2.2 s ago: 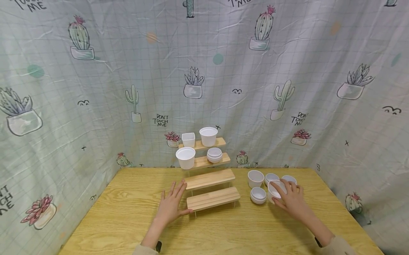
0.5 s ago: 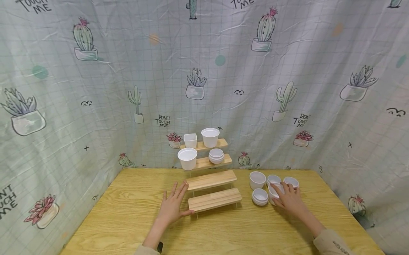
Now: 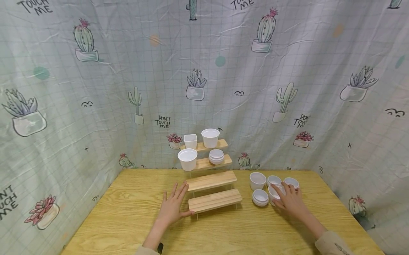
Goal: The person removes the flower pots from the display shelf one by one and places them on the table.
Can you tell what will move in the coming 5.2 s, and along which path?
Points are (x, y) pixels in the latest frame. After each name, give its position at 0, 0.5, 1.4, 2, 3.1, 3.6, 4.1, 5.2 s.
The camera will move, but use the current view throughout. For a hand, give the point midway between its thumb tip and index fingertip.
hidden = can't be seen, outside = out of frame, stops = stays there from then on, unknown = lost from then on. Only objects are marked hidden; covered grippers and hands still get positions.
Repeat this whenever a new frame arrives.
right hand: (270, 193) (270, 189) (249, 176) (233, 170) (215, 159) (210, 159) stops

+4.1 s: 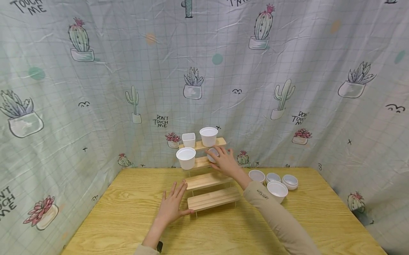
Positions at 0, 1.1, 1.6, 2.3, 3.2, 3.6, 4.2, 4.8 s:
small round ribbed white pot: (213, 155) (215, 156) (217, 158) (222, 164) (230, 175) (234, 180) (243, 187) (257, 190)
right hand: (207, 158) (208, 158) (211, 160) (216, 167) (222, 179) (226, 184) (235, 190) (250, 193)

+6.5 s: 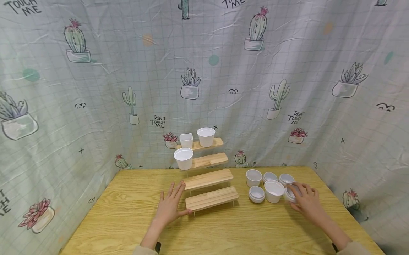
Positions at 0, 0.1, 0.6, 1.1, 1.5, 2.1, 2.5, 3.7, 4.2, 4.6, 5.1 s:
right hand: (287, 195) (289, 194) (287, 193) (286, 193) (286, 193) (286, 194) (286, 194) (284, 190) (272, 185) (264, 184) (251, 182)

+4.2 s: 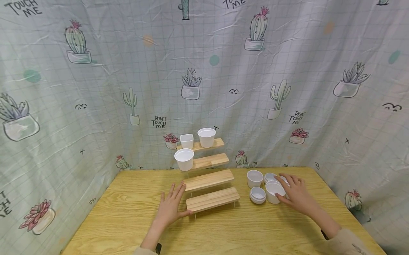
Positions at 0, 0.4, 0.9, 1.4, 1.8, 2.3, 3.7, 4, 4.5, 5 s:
right hand: (273, 186) (266, 185) (252, 182) (241, 182) (233, 180) (223, 178) (200, 164) (195, 161) (187, 159) (179, 158)

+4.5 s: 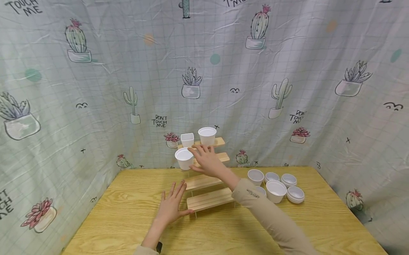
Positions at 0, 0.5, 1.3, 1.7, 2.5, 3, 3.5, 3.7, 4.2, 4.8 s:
white tapered pot with rim: (185, 159) (185, 159) (184, 158) (185, 159) (186, 159) (186, 160) (187, 161) (189, 161) (191, 162) (197, 166)
right hand: (187, 158) (180, 157) (176, 156) (175, 157) (176, 159) (176, 160) (178, 163) (179, 163) (183, 165) (187, 168)

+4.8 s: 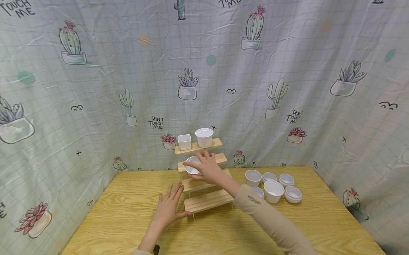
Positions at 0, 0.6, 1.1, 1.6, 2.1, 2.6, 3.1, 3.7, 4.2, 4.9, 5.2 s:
white tapered pot with rim: (194, 167) (200, 174) (206, 180) (215, 185) (223, 189) (232, 192) (239, 197) (249, 204) (256, 209) (261, 212) (261, 212)
right hand: (184, 170) (190, 178) (196, 185) (205, 190) (213, 194) (221, 196) (229, 200) (239, 207) (246, 212) (251, 215) (252, 215)

